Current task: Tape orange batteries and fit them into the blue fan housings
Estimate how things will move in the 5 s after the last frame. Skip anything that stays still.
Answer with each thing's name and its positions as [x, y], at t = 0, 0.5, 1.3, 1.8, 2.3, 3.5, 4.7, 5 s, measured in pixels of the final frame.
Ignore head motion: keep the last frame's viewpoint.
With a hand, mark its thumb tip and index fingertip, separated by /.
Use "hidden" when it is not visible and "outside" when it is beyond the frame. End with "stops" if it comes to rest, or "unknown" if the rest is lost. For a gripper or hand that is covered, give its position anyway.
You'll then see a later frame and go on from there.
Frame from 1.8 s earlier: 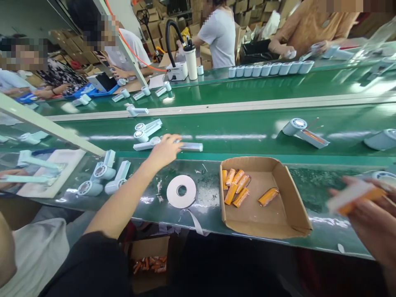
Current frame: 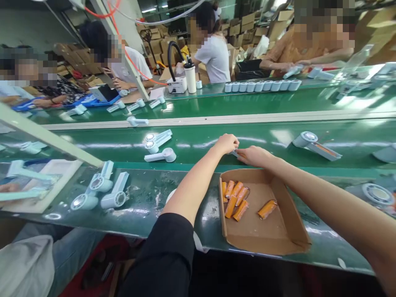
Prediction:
white tape roll: [171, 197] [171, 197] [171, 197] [171, 197] [171, 197] [181, 186] [224, 213] [188, 215]
orange battery: [239, 153] [249, 151] [301, 145] stops
orange battery: [267, 210] [267, 210] [267, 210] [267, 210] [267, 210] [267, 210] [273, 217] [394, 196]
light blue fan housing: [235, 153] [243, 150] [292, 150] stops
light blue fan housing: [161, 156] [161, 156] [174, 146] [171, 143] [145, 188] [153, 188] stops
light blue fan housing: [157, 136] [157, 136] [170, 135] [169, 132] [137, 166] [135, 178] stops
light blue fan housing: [158, 144] [158, 144] [172, 140] [171, 136] [138, 175] [131, 197] stops
left hand: [233, 146]/[235, 149] [238, 145]/[240, 142] [175, 151]/[171, 148] [180, 151]/[173, 142] [143, 194]/[137, 191] [191, 205]/[189, 191] [226, 230]/[235, 218] [194, 236]/[189, 218]
right hand: [237, 158]/[234, 154] [260, 146]/[259, 155] [278, 188]/[278, 187] unknown

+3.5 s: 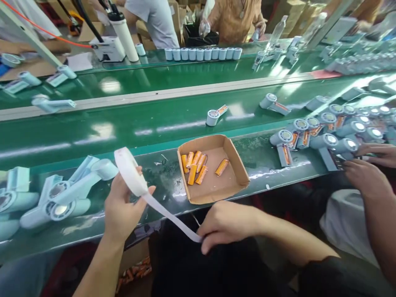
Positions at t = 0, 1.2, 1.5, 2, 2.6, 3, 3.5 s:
white tape roll: [131, 172] [177, 182] [151, 198] [142, 201] stops
orange battery: [222, 167] [220, 172] [289, 132] [281, 158] [231, 124] [198, 122] [195, 127]
light blue fan housing: [90, 179] [90, 179] [90, 179] [100, 165] [181, 131] [188, 130] [188, 129]
left hand: [150, 188]/[144, 174] [187, 197]/[190, 183] [163, 214]/[154, 200] [119, 169]/[112, 162] [172, 131]/[179, 131] [178, 136]/[182, 136] [185, 122]/[186, 123]
right hand: [199, 239]/[197, 237] [214, 178]/[206, 166] [291, 128]/[287, 128] [275, 158]/[272, 151] [231, 123]/[234, 112] [194, 125]/[196, 115] [193, 132]/[190, 127]

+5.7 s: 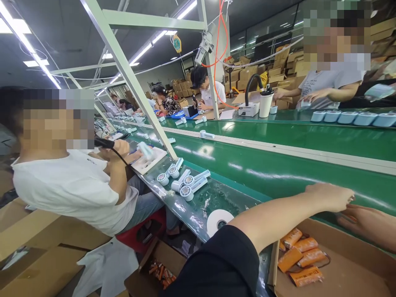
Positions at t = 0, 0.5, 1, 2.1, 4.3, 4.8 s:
white tape roll: [220, 223] [225, 229] [223, 222] [261, 249] [225, 219] [225, 219]
orange battery: hidden hidden hidden [346, 275] hidden [366, 204]
light blue fan housing: hidden [342, 205] outside stops
light blue fan housing: [195, 178] [195, 178] [195, 178] [195, 178] [282, 182] [307, 191]
right hand: [328, 210]/[330, 218] [349, 208]/[357, 215] [363, 271]/[349, 253] [310, 294]/[315, 263] unknown

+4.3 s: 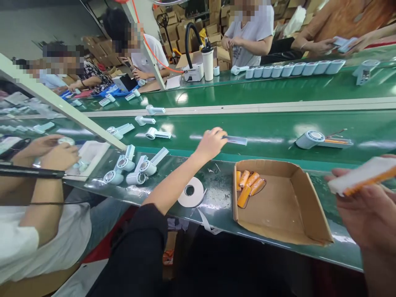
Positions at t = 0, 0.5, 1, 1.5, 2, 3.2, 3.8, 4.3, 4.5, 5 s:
white tape roll: [190, 191] [190, 191] [190, 191] [190, 191] [190, 191] [230, 200] [200, 187] stops
orange battery: hidden [287, 134] [268, 133] [262, 140] [310, 146] stops
orange battery: hidden hidden hidden hidden hidden [273, 208] outside [373, 223] [384, 230] [363, 235]
light blue fan housing: [230, 139] [248, 141] [254, 142] [254, 141] [292, 142] stops
light blue fan housing: [158, 134] [158, 134] [158, 134] [158, 134] [158, 134] [158, 134] [158, 134] [158, 134] [158, 134] [200, 127]
left hand: [218, 144]/[223, 146] [233, 142]/[238, 145] [245, 140]/[247, 140] [250, 135]/[252, 134] [233, 151]/[235, 145] [232, 216]/[236, 205] [197, 198]/[198, 185] [156, 164]/[155, 161] [165, 158]/[165, 152] [198, 131]/[199, 125]

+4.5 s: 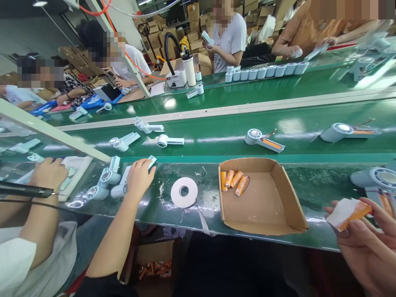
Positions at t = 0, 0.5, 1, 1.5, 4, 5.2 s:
white tape roll: [184, 192] [184, 192] [184, 192] [184, 192] [198, 212] [193, 192]
orange battery: [350, 214] [332, 221] [247, 138] [229, 142] [276, 131] [276, 131]
orange battery: hidden hidden hidden hidden [311, 232] [372, 193]
light blue fan housing: [147, 165] [144, 168] [140, 171] stops
light blue fan housing: [170, 141] [187, 130] [222, 143] [224, 144] [264, 136] [264, 136]
left hand: [154, 165]/[154, 160] [185, 136]/[186, 129] [215, 146]/[217, 147] [223, 137]/[225, 138] [205, 215]/[201, 213] [196, 208]/[197, 195]
right hand: [344, 213]/[354, 198] [333, 218]/[336, 203] [244, 139]/[244, 128] [230, 147]/[224, 141] [315, 247]/[318, 226] [363, 194]/[373, 181]

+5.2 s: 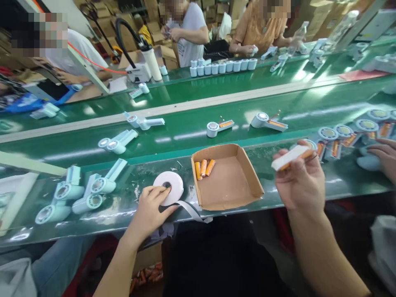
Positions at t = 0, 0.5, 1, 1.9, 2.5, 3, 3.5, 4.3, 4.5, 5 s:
white tape roll: [168, 188] [164, 185] [164, 185] [164, 185] [164, 185] [164, 185] [161, 190] [184, 193] [193, 193] [201, 198]
orange battery: [293, 158] [268, 182] [240, 157] [207, 126] [199, 135] [213, 132] [229, 128] stops
orange battery: [210, 167] [210, 167] [210, 167] [210, 167] [210, 167] [210, 167] [210, 169] [242, 209] [242, 199] [226, 205]
light blue fan housing: [151, 123] [152, 120] [181, 119] [199, 134] [196, 134] [200, 129] [222, 127] stops
left hand: [174, 203]/[173, 191] [161, 131]/[154, 121] [176, 123]/[178, 119] [196, 136]/[197, 138] [200, 127]/[201, 129] [189, 143]/[189, 139] [164, 203]/[163, 193] unknown
right hand: [287, 160]/[293, 149] [267, 183]/[277, 181] unknown

